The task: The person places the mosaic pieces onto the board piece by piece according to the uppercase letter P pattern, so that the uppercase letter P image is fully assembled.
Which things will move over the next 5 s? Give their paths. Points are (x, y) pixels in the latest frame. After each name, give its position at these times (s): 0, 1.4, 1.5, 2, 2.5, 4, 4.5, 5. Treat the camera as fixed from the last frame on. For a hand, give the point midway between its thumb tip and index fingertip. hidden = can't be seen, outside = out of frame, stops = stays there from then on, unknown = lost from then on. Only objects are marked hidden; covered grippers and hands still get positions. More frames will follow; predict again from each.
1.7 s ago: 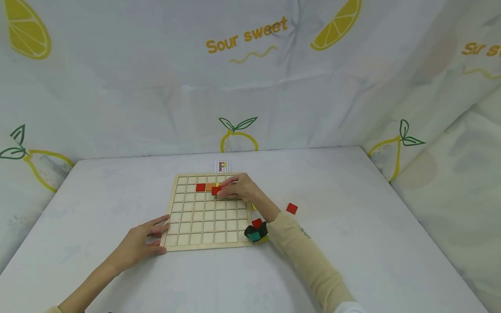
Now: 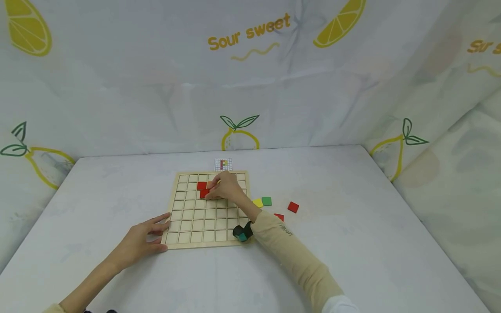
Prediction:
right hand: (213, 194) (212, 194) (214, 192) (240, 186) (276, 192) (297, 200) (298, 206) (298, 204)

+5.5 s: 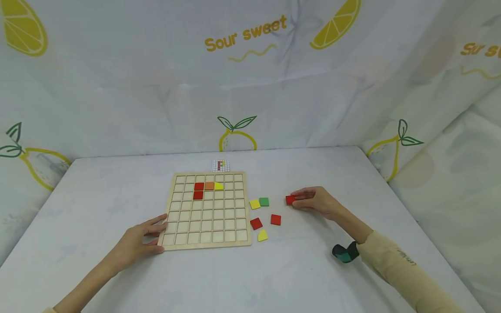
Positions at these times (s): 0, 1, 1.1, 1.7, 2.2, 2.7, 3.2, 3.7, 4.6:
red square tile: (290, 200) (290, 197) (288, 197) (270, 200) (252, 199) (237, 196) (221, 196) (206, 201) (199, 204)
right hand: (299, 200) (298, 198) (296, 198) (279, 201) (259, 200) (245, 196) (228, 196) (214, 201) (208, 205)

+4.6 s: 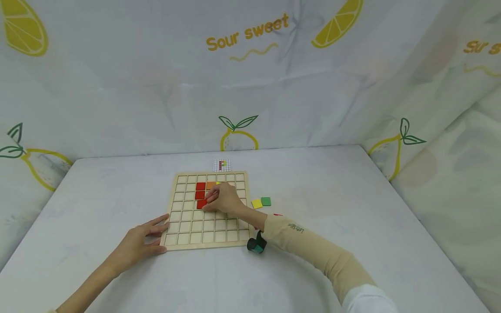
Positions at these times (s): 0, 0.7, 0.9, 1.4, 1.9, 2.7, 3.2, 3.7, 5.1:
right hand: (210, 205) (209, 205) (209, 205) (209, 205) (224, 196) (268, 198) (285, 210) (290, 215) (286, 220)

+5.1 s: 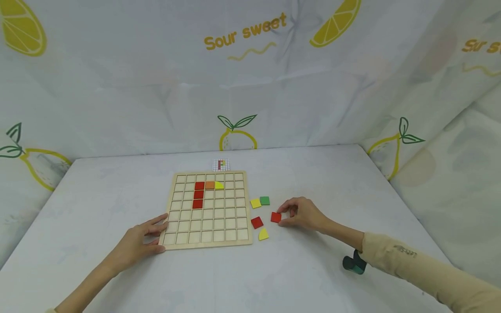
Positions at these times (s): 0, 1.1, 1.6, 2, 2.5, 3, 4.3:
red square tile: (276, 217) (281, 209) (279, 209) (279, 208) (275, 204) (265, 204) (224, 209)
right hand: (285, 219) (289, 209) (289, 208) (288, 208) (285, 205) (274, 203) (233, 208)

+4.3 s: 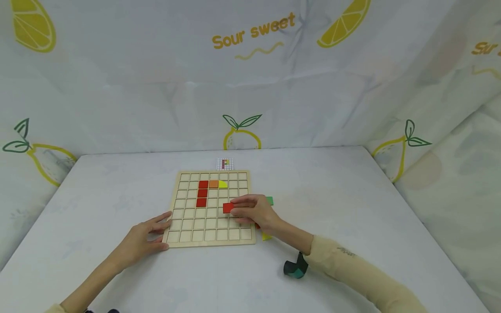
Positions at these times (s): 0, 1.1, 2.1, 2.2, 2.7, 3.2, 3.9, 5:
red square tile: (228, 208) (204, 214) (201, 212) stops
right hand: (237, 207) (210, 214) (210, 214) (210, 214) (212, 213) (259, 203) (270, 217) (268, 221)

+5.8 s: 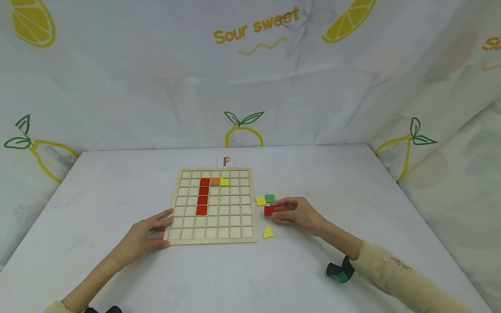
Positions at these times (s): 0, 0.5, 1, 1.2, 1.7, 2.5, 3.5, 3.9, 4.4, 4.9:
red square tile: (269, 210) (268, 208) (261, 208) (258, 208) (247, 209) (227, 215) (207, 222) (205, 222) (202, 222) (200, 223)
right hand: (278, 212) (278, 209) (270, 209) (267, 208) (256, 209) (237, 216) (214, 224) (213, 224) stops

